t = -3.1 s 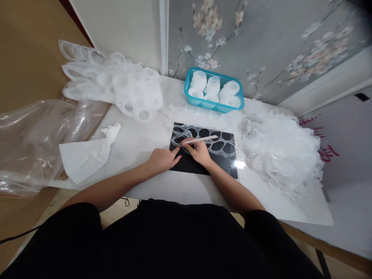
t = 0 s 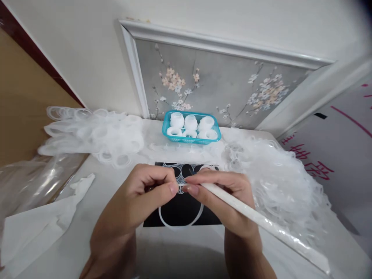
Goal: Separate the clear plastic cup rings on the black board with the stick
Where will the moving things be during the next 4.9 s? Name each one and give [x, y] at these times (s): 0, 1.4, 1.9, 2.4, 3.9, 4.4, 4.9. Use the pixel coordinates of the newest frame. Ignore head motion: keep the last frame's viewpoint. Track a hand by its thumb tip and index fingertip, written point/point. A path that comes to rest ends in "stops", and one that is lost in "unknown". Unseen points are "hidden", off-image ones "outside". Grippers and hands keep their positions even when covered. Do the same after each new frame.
white stick with pointed blade tip: [256, 217] [265, 215] [275, 216] [344, 193] hidden [198, 156] [198, 156]
bunch of clear plastic rings: [181, 205] [187, 196] [193, 189] [184, 163] [175, 152] [186, 163] [188, 185]
left hand: [175, 182]/[162, 204] [176, 186]/[174, 205] [183, 180]/[185, 190] [193, 166]/[190, 162] [177, 149]/[176, 152] [184, 167]/[180, 177] [180, 189]/[178, 196]
right hand: [188, 191]/[185, 182] [202, 187]/[205, 180] [219, 172]/[220, 165] [299, 155]/[291, 148] [192, 145]/[185, 140] [194, 158]/[198, 140] [196, 175]/[199, 194]

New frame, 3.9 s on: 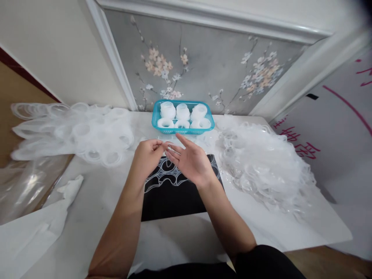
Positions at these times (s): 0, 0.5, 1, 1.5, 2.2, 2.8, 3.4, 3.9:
bunch of clear plastic rings: [166, 146] [174, 159] [177, 183] [178, 178] [175, 161] [174, 154] [189, 159] [179, 159]
left hand: [167, 143]/[168, 146] [172, 164]/[169, 175] [170, 188]/[169, 195] [162, 180]/[160, 192] [166, 159]/[170, 164] [178, 154]/[180, 159] [187, 186]/[179, 199] [171, 156]/[176, 143]
right hand: [182, 137]/[176, 133] [182, 153]/[187, 133] [185, 173]/[190, 192] [197, 173]/[199, 186] [194, 147]/[195, 135] [207, 151]/[179, 143] [234, 125]/[189, 130] [192, 167]/[195, 154]

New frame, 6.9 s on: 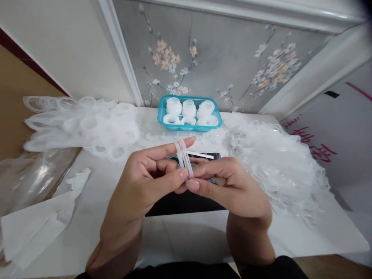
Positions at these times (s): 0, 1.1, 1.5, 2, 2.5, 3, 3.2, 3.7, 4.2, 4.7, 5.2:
bunch of clear plastic rings: [185, 160] [186, 165] [185, 164] [186, 165] [184, 166] [188, 154] [198, 156] [210, 159] [215, 154] [229, 150] [214, 147]
left hand: [191, 168]/[190, 139] [191, 170]/[192, 140] [189, 169]/[192, 140] [183, 162]/[192, 141] [177, 161]/[188, 143] [181, 163]/[187, 182] [194, 180]/[196, 196] [200, 188]/[178, 219] [189, 178]/[193, 180] [199, 185]/[204, 154] [199, 176]/[198, 168]
right hand: [190, 186]/[177, 190] [196, 177]/[186, 197] [199, 175]/[185, 196] [200, 175]/[185, 198] [199, 179]/[180, 196] [212, 159]/[187, 139] [198, 176]/[198, 132] [209, 169]/[206, 138] [210, 165]/[208, 133] [237, 146]/[227, 121] [223, 143]/[220, 120]

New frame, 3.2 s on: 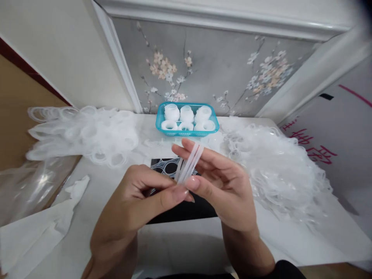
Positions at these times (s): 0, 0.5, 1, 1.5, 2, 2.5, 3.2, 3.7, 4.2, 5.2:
bunch of clear plastic rings: [189, 165] [202, 167] [208, 161] [221, 158] [206, 155] [208, 158] [205, 156] [200, 168] [197, 172] [192, 173]
left hand: [186, 188]/[189, 204] [193, 196]/[172, 228] [184, 186]/[188, 187] [193, 193]/[198, 161] [192, 184]/[192, 175] [200, 185]/[200, 180] [187, 176]/[187, 151] [186, 201]/[190, 145] [154, 188]/[198, 153] [154, 164]/[192, 151]
right hand: [188, 185]/[187, 142] [198, 178]/[196, 147] [200, 173]/[199, 142] [225, 154]/[217, 130] [213, 151]/[210, 128] [212, 150]/[209, 126] [236, 152]/[222, 171] [216, 183]/[225, 216] [211, 193]/[210, 218] [215, 197]/[195, 211]

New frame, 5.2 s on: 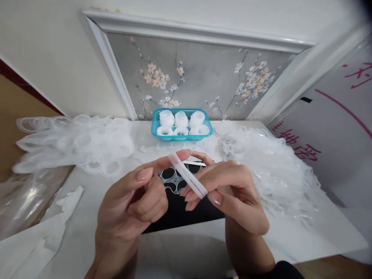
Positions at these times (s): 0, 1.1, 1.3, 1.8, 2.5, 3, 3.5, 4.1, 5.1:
bunch of clear plastic rings: [188, 175] [184, 169] [184, 172] [181, 175] [186, 164] [195, 165] [197, 168] [190, 171] [190, 173]
left hand: [151, 169]/[187, 155] [162, 176]/[190, 162] [165, 175]/[192, 163] [161, 175]/[192, 167] [180, 187]/[181, 204] [183, 190]/[178, 203] [184, 194]/[185, 207] [175, 194]/[183, 203] [175, 196]/[181, 205]
right hand: [210, 197]/[192, 211] [184, 179]/[175, 185] [185, 181]/[175, 190] [186, 188]/[176, 208] [184, 202]/[187, 139] [187, 180]/[193, 134] [190, 182]/[192, 137] [190, 181]/[189, 139] [194, 184]/[191, 140]

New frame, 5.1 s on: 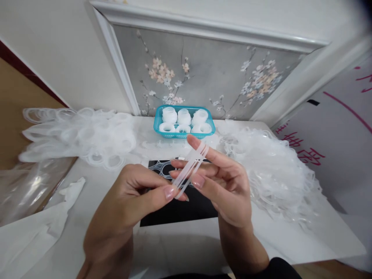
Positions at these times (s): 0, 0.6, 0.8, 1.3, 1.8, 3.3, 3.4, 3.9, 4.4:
bunch of clear plastic rings: [191, 168] [191, 168] [192, 167] [193, 168] [191, 169] [187, 127] [189, 125] [206, 144] [213, 138]
left hand: [175, 190]/[181, 199] [173, 190]/[180, 199] [179, 192]/[179, 208] [180, 191]/[182, 204] [179, 190]/[181, 203] [145, 141]/[153, 150] [160, 142]/[164, 149] [180, 122]/[176, 119] [180, 121]/[176, 120]
right hand: [195, 179]/[193, 136] [197, 181]/[193, 137] [189, 180]/[190, 134] [189, 179]/[189, 138] [190, 180]/[189, 138] [182, 124]/[185, 120] [184, 124]/[186, 121] [203, 144]/[195, 140] [215, 135]/[202, 141]

